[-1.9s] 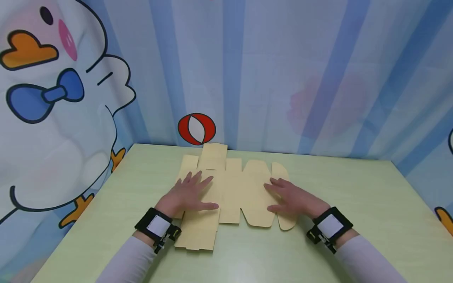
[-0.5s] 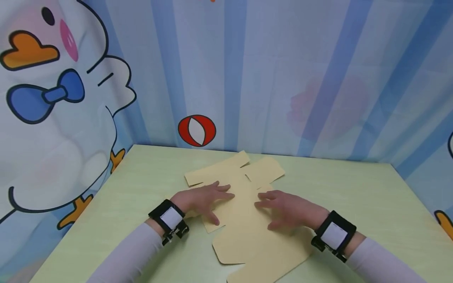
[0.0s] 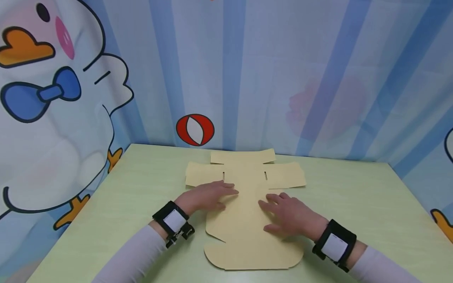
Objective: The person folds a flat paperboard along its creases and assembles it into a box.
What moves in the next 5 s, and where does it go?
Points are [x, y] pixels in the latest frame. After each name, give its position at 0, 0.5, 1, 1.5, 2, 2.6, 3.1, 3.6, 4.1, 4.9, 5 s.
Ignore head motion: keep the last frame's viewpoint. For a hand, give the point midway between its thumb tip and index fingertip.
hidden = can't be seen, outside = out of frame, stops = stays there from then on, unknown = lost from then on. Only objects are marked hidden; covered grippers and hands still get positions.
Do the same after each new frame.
tan die-cut paperboard box blank: [248, 201] [252, 197] [254, 193] [254, 193] [254, 193] [253, 188] [252, 184] [252, 185] [249, 185] stops
left hand: [231, 196] [247, 206] stops
right hand: [261, 209] [262, 205] [275, 166] [278, 165] [281, 160] [284, 152] [288, 156] [288, 158] [285, 158] stops

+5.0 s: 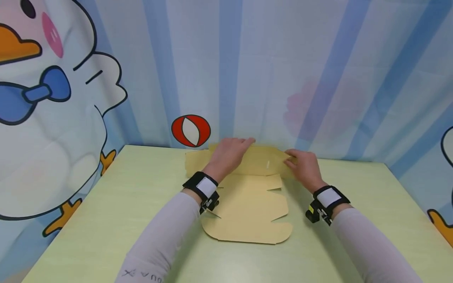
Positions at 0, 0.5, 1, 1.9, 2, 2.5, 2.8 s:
left hand: [246, 145] [244, 155] stops
right hand: [280, 157] [279, 157] [279, 157] [271, 159] [268, 161] [266, 164] [264, 163]

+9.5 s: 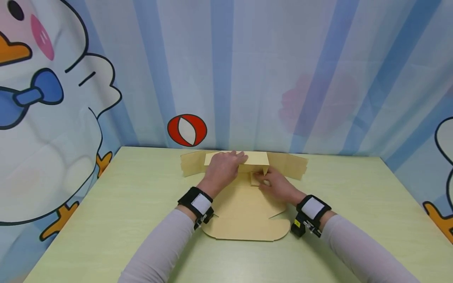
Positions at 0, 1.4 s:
right hand: [255, 178] [279, 153]

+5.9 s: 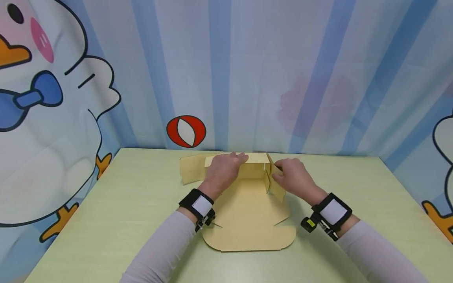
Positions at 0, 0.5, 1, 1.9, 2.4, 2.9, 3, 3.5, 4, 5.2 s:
right hand: [274, 172] [268, 177] [265, 180] [261, 177] [260, 175] [262, 172] stops

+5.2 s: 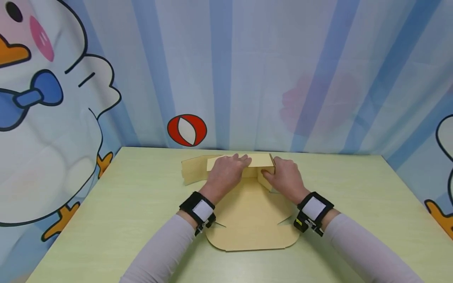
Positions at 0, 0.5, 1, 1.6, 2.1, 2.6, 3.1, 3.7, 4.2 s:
tan die-cut paperboard box blank: [248, 196] [249, 196] [249, 196] [250, 195] [250, 196] [256, 194] stops
left hand: [245, 161] [245, 161] [246, 161] [246, 161] [246, 160] [245, 161] [241, 163] [240, 162] [238, 169]
right hand: [265, 169] [268, 168] [268, 166] [266, 166] [258, 159] [264, 157] [263, 158] [259, 160] [259, 160]

